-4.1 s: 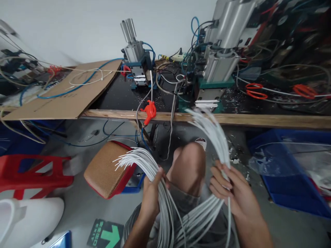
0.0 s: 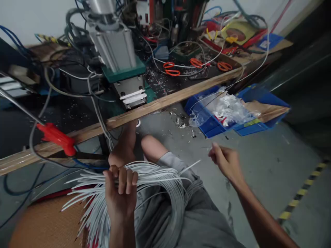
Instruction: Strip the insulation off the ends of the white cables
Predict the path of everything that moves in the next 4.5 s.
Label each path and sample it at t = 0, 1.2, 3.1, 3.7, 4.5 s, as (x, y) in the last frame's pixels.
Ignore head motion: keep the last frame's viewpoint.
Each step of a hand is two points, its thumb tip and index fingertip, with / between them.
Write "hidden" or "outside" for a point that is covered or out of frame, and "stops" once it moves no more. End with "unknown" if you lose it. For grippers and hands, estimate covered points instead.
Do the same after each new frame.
bundle of white cables: (140, 180) (124, 212) (113, 203) (112, 206) (110, 212)
left hand: (109, 167)/(116, 177) (94, 202)/(110, 205) (110, 173)/(127, 176) unknown
right hand: (203, 144)/(198, 156) (141, 197)/(148, 195) (143, 181)/(149, 184) (157, 131)/(150, 135) (161, 170)/(163, 181)

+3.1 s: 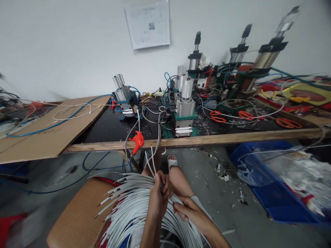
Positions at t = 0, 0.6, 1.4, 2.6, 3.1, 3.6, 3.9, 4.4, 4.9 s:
bundle of white cables: (147, 200) (150, 198) (154, 194) (165, 201) (160, 196) (160, 187) (162, 189) (165, 193) (160, 194)
right hand: (171, 200)/(174, 211) (199, 153)/(191, 157) (194, 189)/(192, 203) (212, 160)/(204, 165) (194, 192)/(194, 212) (232, 184)/(228, 181) (210, 190)/(205, 192) (236, 179)/(228, 182) (198, 193)/(196, 208)

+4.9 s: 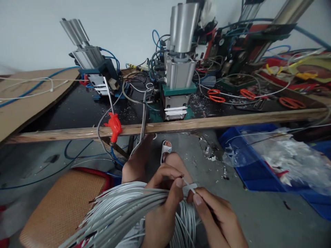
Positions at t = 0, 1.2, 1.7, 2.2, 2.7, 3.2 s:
bundle of white cables: (137, 205) (135, 201) (135, 210) (135, 208) (132, 198) (132, 195)
left hand: (179, 176)/(181, 180) (183, 180)/(184, 187) (174, 178)/(177, 184) (174, 177)/(176, 184) (174, 180)/(174, 185) (174, 178)/(174, 184)
right hand: (192, 195)/(188, 211) (186, 191)/(177, 203) (182, 188)/(176, 191) (186, 186)/(181, 193) (183, 188)/(182, 198) (182, 186)/(179, 197)

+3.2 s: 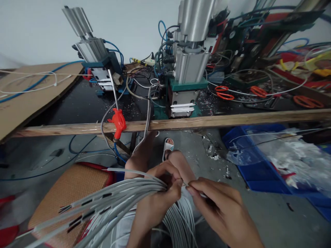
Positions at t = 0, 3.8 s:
left hand: (180, 179)/(180, 185) (141, 139)/(148, 145)
right hand: (189, 188)/(186, 199) (186, 115)/(181, 109)

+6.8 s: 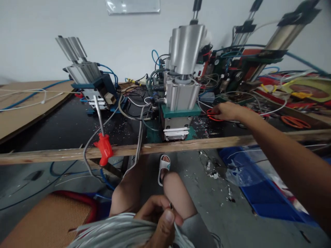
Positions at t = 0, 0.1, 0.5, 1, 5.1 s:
bundle of white cables: hidden hidden (123, 241) outside outside
orange-handled scissors: (214, 114) (220, 112) (223, 211) (198, 241) (238, 143)
right hand: (210, 100)/(211, 98) (217, 101)/(219, 105) (210, 209)/(214, 209) (186, 237)/(195, 236) (233, 131)/(237, 142)

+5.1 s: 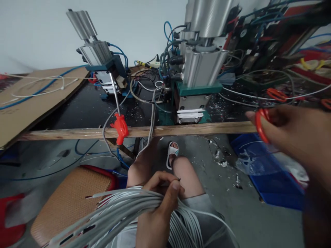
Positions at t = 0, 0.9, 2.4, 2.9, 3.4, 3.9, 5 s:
bundle of white cables: (134, 209) (132, 209) (133, 225) (134, 224) (135, 223) (132, 216) (131, 211)
orange-handled scissors: (263, 124) (229, 102) stops
left hand: (181, 175)/(178, 185) (178, 170)/(182, 172) (186, 197)/(186, 203) (194, 197)/(192, 203) (189, 196)/(186, 205) (184, 200)/(181, 205) (186, 192)/(189, 198)
right hand: (259, 111)/(260, 126) (259, 201)/(251, 196) (196, 210)/(194, 221) (196, 205)/(189, 221) (195, 207)/(188, 216) (189, 208)/(188, 219) (195, 203)/(194, 218)

